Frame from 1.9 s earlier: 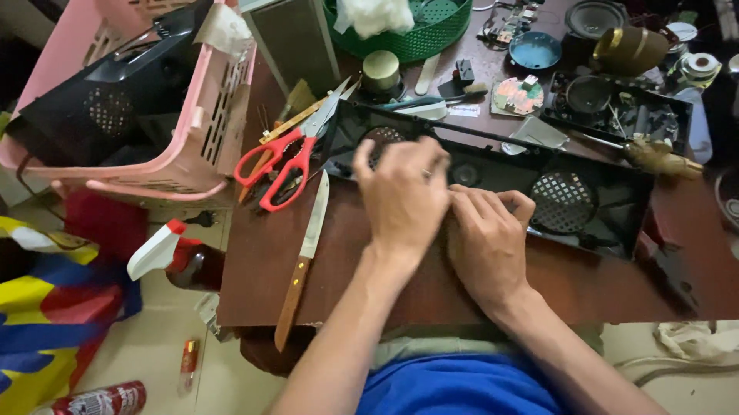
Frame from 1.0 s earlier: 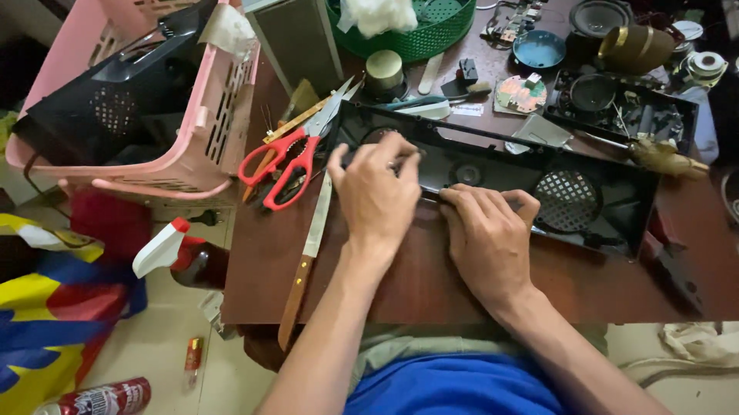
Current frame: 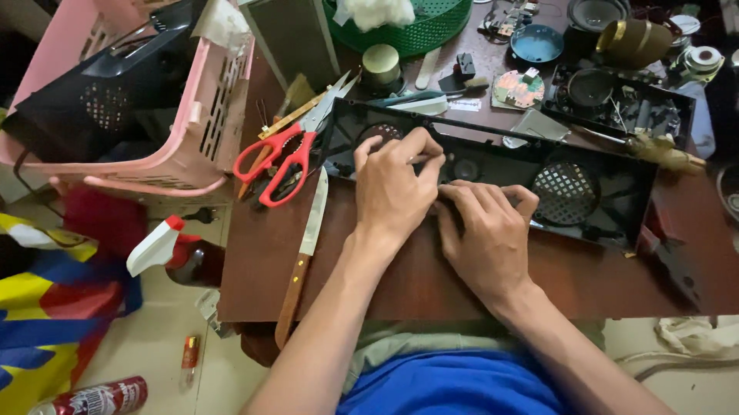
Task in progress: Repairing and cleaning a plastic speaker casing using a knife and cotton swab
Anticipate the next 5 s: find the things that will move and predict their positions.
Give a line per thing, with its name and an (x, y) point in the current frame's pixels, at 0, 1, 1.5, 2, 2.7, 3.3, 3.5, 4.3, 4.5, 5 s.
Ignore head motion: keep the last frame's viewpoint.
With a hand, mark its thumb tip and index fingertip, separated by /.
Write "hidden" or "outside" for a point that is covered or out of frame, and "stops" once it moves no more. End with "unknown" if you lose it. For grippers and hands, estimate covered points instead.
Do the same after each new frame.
small thin cleaning tool: (420, 161) (404, 175) (417, 179) (420, 160) (400, 165) (396, 163) hidden hidden hidden hidden
left hand: (442, 160)/(441, 156) (426, 178)/(422, 170) (437, 180)/(435, 176) (432, 161)/(429, 156) (410, 163)/(408, 157) (409, 162)/(406, 155) (426, 176)/(423, 168) (409, 174)/(408, 168) (416, 179)/(414, 174) (424, 184)/(423, 179)

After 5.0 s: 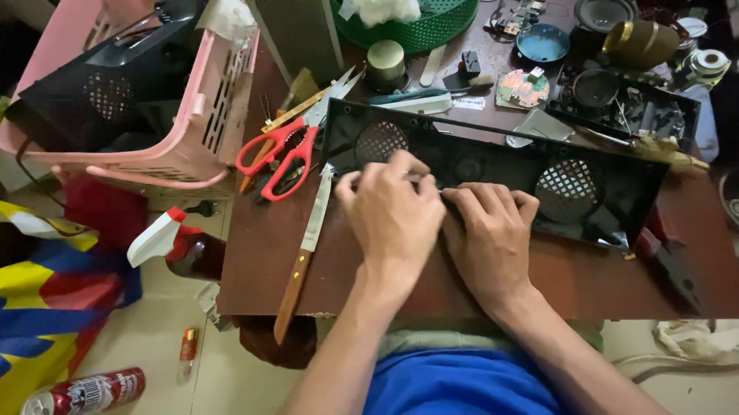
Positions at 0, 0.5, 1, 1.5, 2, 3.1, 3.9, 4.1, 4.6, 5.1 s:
small thin cleaning tool: hidden hidden (433, 180) (435, 175) (438, 170) (444, 162) (436, 148) (439, 146) (448, 139) (457, 133)
left hand: (425, 182)/(424, 177) (435, 177)/(434, 172) (449, 177)/(446, 173) (449, 176)/(455, 170) (453, 166)/(451, 164) (460, 159)/(457, 156) (453, 150)/(450, 145) (475, 164)/(475, 158) (448, 150)/(448, 145) (473, 144)/(473, 137)
right hand: (441, 208)/(444, 195) (442, 210)/(444, 196) (446, 213)/(446, 196) (524, 207)/(564, 182) (500, 217)/(514, 206) (500, 216)/(516, 205) (497, 217)/(513, 208) stops

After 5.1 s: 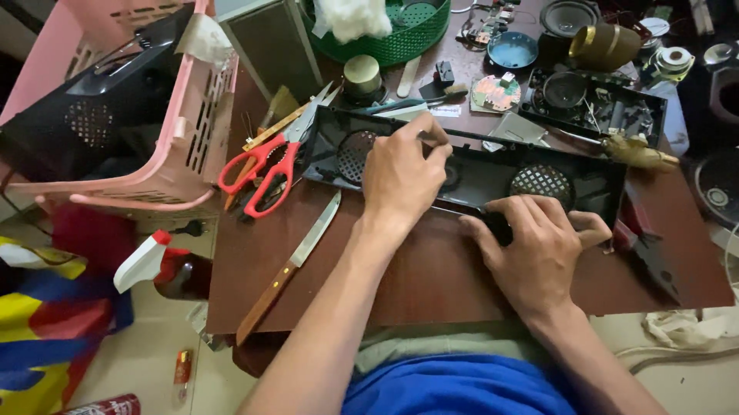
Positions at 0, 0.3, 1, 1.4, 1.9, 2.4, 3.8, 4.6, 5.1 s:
small thin cleaning tool: (430, 141) (435, 147) (446, 163) (454, 174) (428, 167) (409, 161) (397, 162) stops
left hand: (446, 151)/(446, 144) (448, 153)/(446, 148) (449, 168)/(449, 161) (456, 177)/(454, 172) (438, 168)/(434, 163) (423, 164)/(420, 158) stops

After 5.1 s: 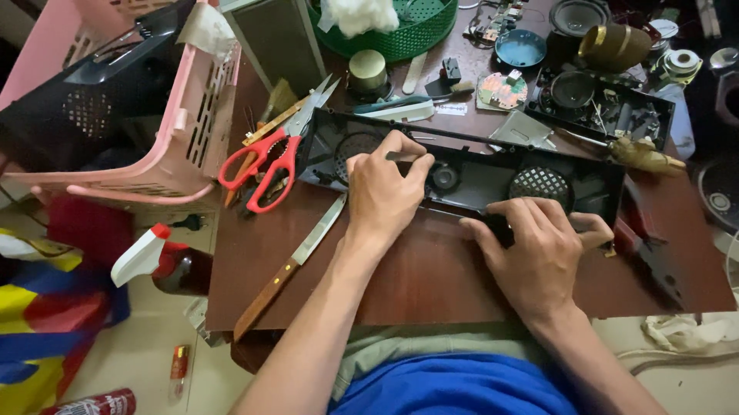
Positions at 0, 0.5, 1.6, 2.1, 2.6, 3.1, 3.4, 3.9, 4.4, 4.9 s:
small thin cleaning tool: (404, 157) (402, 158) (419, 164) (444, 172) (441, 171) (433, 171) (441, 173) (432, 171) (452, 175) (457, 171)
left hand: (431, 157)/(425, 153) (425, 159)/(420, 153) (438, 166)/(433, 162) (456, 174)/(453, 166) (457, 175)/(449, 169) (449, 171)/(445, 165) (453, 172)/(451, 169) (448, 169)/(447, 166) (454, 174)/(454, 170) (460, 171)/(458, 167)

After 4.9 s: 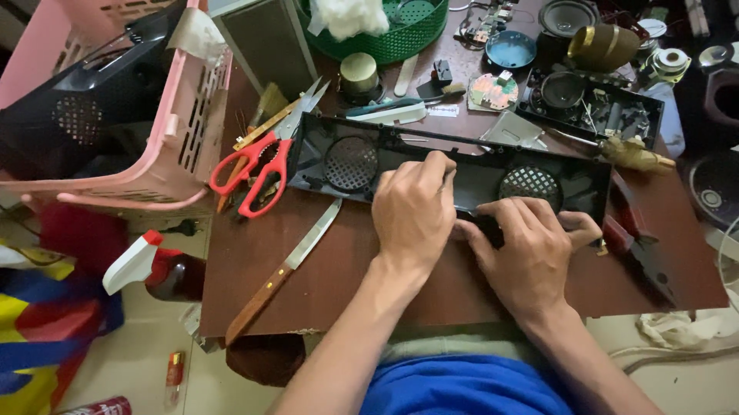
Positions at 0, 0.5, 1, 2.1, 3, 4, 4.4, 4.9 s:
small thin cleaning tool: (448, 174) (434, 166) (420, 159) (417, 160) (427, 175) (450, 190) (435, 218) (440, 211)
left hand: (451, 173)/(449, 170) (453, 176)/(453, 171) (440, 157)/(434, 153) (436, 163)/(433, 159) (435, 172)/(433, 169) (451, 193)/(452, 189) (439, 209)/(442, 206) (443, 194)/(446, 197)

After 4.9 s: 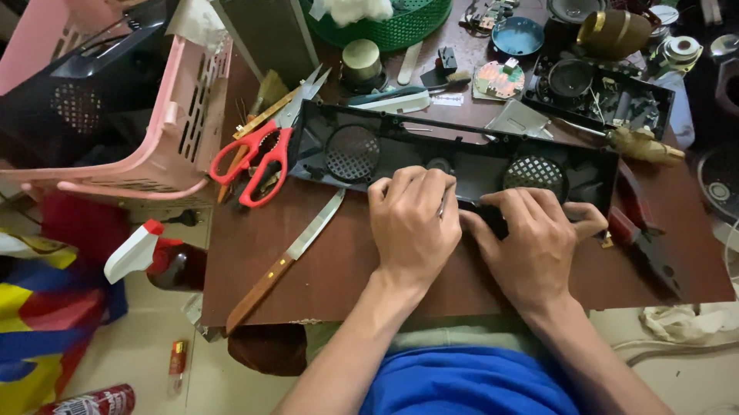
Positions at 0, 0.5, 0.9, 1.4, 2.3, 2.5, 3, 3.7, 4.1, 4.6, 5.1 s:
small thin cleaning tool: (443, 202) (436, 192) (442, 198) (448, 178) (449, 175) (451, 187) (446, 190) (447, 183) (445, 190) (444, 199) (437, 210)
left hand: (447, 184)/(450, 187) (446, 188)/(444, 187) (450, 191)/(448, 188) (451, 172)/(453, 169) (458, 175)/(454, 168) (452, 176)/(456, 175) (447, 179)/(448, 178) (444, 173)/(447, 173) (445, 172)/(446, 170) (448, 186)/(450, 184) (441, 194)/(442, 195)

